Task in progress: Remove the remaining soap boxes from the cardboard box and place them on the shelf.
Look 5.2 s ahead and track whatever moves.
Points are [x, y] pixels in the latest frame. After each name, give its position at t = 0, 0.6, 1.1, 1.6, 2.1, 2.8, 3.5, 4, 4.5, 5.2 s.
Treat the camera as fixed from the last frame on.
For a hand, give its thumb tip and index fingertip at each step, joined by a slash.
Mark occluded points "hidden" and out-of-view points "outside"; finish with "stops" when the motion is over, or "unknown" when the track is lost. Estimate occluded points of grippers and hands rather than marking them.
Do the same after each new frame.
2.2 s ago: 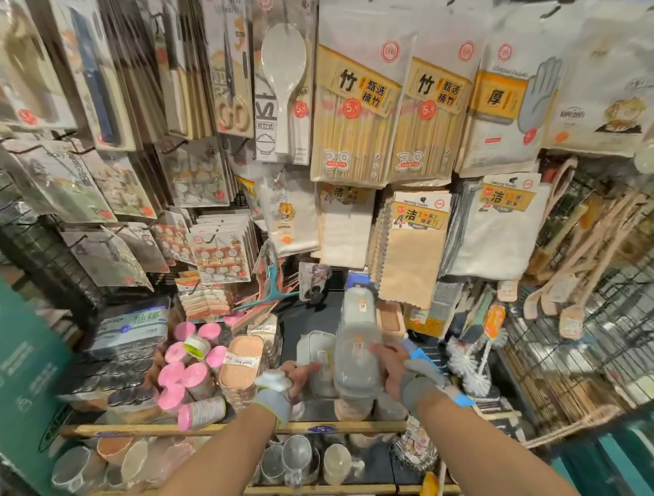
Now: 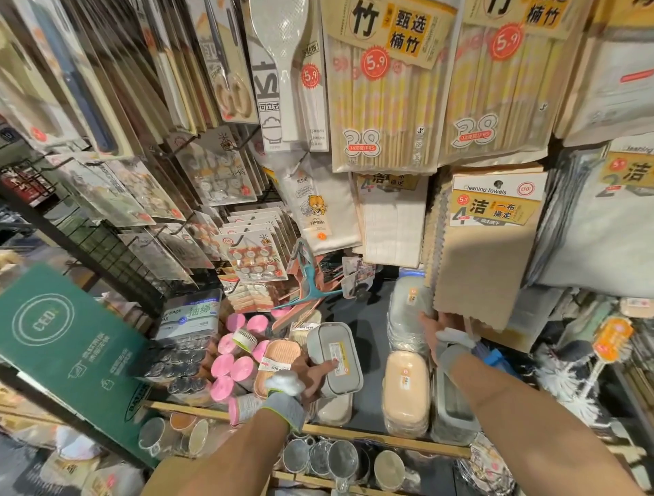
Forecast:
gray lidded soap box: [411, 302] [406, 301] [406, 305] [389, 308] [386, 297] [392, 302] [392, 302] [392, 302] [392, 302] [388, 306]
gray rectangular soap dish: [336, 358] [331, 359] [331, 364] [336, 355] [349, 329] [352, 333] [360, 372] [364, 396] stops
left hand: [340, 359]/[326, 361] [332, 364]/[329, 362] [337, 363]/[327, 365] [351, 352]/[337, 368] [354, 338]/[340, 336] [356, 342]/[341, 339] unknown
right hand: [417, 307]/[431, 303] [412, 308]/[428, 304] [418, 313]/[433, 309] [407, 322]/[437, 310] [390, 312]/[412, 306] [399, 309]/[417, 304] [401, 313]/[419, 305] [399, 311]/[417, 304] [400, 314]/[417, 305] [425, 313]/[426, 321]

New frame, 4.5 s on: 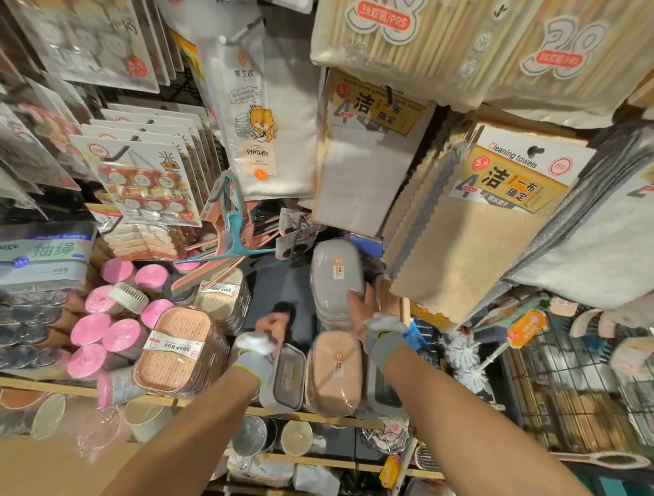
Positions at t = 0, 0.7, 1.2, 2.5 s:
gray lidded soap box: [337, 274] [329, 276] [327, 277] [295, 292]
left hand: [289, 317]/[287, 320] [327, 286]/[325, 289] [324, 283]/[319, 288] [281, 299]/[293, 303]
right hand: [346, 290]/[364, 280] [370, 289]/[364, 293] [365, 284]/[368, 284] [353, 298]/[354, 304]

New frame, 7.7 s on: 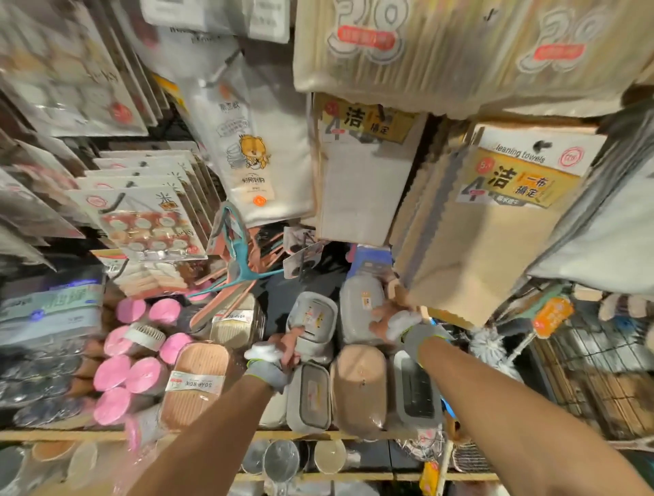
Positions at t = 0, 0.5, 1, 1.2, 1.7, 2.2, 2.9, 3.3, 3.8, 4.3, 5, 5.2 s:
gray lidded soap box: [312, 318] [299, 332] [317, 355] [317, 361] [308, 375] [321, 351] [285, 320] [298, 354] [313, 342] [315, 322] [300, 325] [302, 326]
left hand: [301, 333]/[299, 342] [286, 341]/[275, 354] [278, 340]/[269, 360] [293, 333]/[271, 369] [273, 364]/[270, 379] [267, 303]/[273, 350] [259, 318]/[240, 303] [266, 334]/[260, 338] [272, 331]/[280, 335] [303, 316]/[280, 306] [300, 330]/[280, 327] [304, 339]/[281, 327]
right hand: [372, 323]/[375, 313] [361, 340]/[362, 310] [351, 372]/[343, 320] [350, 380]/[350, 346] [348, 367]/[334, 350] [319, 358]/[343, 321] [362, 295]/[358, 290] [338, 334]/[345, 307] [337, 337]/[349, 309] [349, 325]/[354, 323] [369, 321]/[362, 318] [376, 313]/[378, 299]

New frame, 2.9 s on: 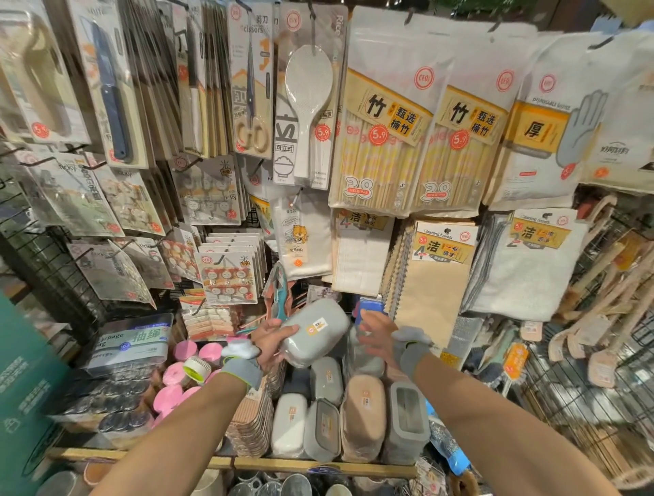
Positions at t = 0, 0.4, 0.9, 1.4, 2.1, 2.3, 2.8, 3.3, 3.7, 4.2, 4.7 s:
gray lidded soap box: [315, 331] [323, 352] [332, 346] [333, 334] [322, 347] [322, 351] [323, 353] [324, 368] [323, 362] [329, 368] [328, 370]
left hand: [300, 326]/[287, 321] [304, 336]/[301, 337] [308, 334]/[312, 338] [326, 326]/[310, 327] [322, 346]/[306, 353] [324, 355]/[306, 355] [330, 365]/[316, 358] [325, 371]/[310, 378] [318, 366]/[314, 369] [324, 370]/[315, 371] [324, 373]/[314, 372]
right hand: [362, 313]/[360, 315] [348, 339]/[352, 328] [347, 341]/[355, 330] [354, 334]/[358, 336] [368, 340]/[364, 340] [373, 337]/[375, 332] [374, 346]/[375, 340] [367, 348]/[372, 337] [370, 353]/[375, 335] [372, 357]/[376, 340] [374, 355]/[377, 341]

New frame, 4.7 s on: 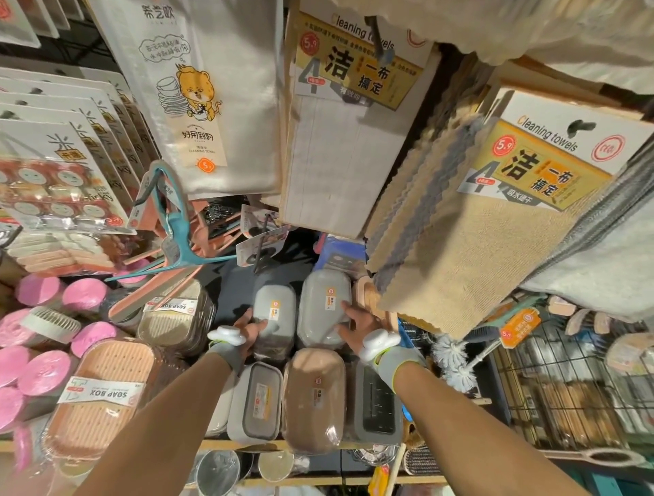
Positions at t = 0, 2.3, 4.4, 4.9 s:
gray rectangular soap dish: [255, 402] [338, 408] [384, 391] [385, 394]
left hand: [267, 322]/[256, 315] [336, 477]/[317, 407] unknown
right hand: [338, 321]/[344, 296] [412, 401]/[392, 403] [413, 425]/[410, 410] [411, 429]/[409, 399]

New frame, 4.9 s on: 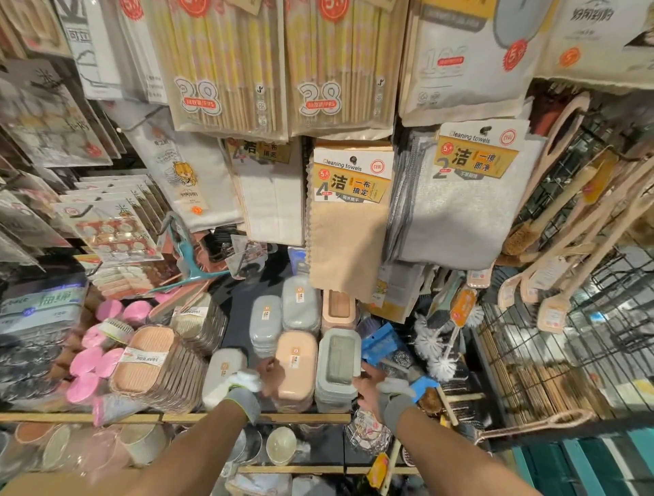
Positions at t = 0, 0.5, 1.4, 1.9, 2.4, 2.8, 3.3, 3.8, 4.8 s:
right hand: [353, 380]/[358, 363] [346, 378]/[352, 359] [336, 345]/[338, 341] [236, 377]/[232, 378] [121, 452]/[106, 481] outside outside outside outside

